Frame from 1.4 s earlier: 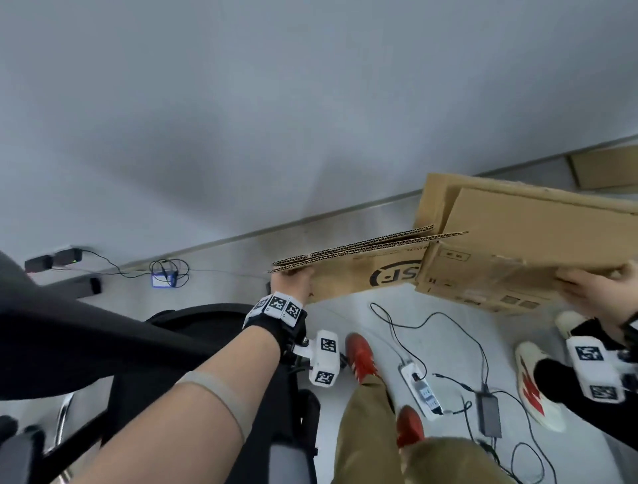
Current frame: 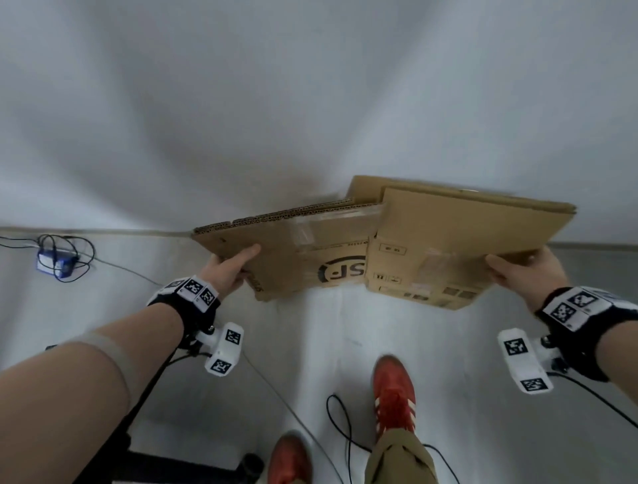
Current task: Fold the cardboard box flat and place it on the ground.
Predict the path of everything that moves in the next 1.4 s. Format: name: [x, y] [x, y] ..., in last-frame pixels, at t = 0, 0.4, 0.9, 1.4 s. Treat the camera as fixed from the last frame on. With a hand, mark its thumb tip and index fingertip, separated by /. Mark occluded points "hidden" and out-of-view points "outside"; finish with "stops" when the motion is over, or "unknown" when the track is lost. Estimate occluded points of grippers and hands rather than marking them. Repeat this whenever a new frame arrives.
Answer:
flattened brown cardboard box: [384, 242] [385, 239] [379, 241] [365, 262]
left hand: [259, 246]/[253, 246] [272, 221]/[253, 219] [278, 233]/[252, 217] [273, 229]/[250, 228]
right hand: [482, 257]/[507, 248] [486, 242]/[514, 230] [490, 240]/[510, 232] [457, 233]/[479, 227]

